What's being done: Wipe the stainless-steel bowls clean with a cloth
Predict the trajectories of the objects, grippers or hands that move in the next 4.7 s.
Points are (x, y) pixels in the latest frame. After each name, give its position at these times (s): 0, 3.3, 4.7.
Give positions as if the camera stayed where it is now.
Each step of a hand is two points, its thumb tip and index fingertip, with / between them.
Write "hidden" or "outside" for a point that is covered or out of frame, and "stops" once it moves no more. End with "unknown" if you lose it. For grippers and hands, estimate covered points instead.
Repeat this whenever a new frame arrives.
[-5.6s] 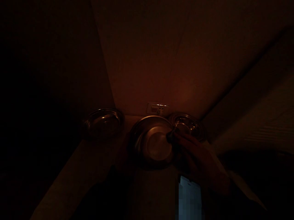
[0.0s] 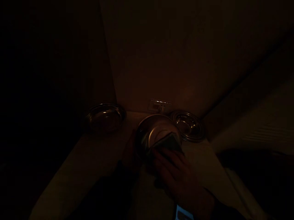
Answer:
stainless-steel bowl: hidden (156, 144) (154, 135)
dark green cloth: (166, 147) (170, 137) (176, 150)
right hand: (163, 163)/(155, 156) (170, 129)/(161, 121) (172, 173)/(164, 170)

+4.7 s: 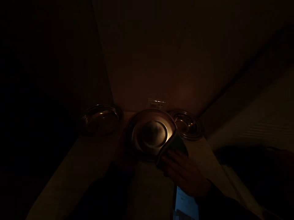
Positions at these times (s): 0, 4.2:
left hand: (130, 129)/(137, 123) (139, 134)/(136, 124)
right hand: (171, 172)/(164, 169) (178, 163)/(168, 156)

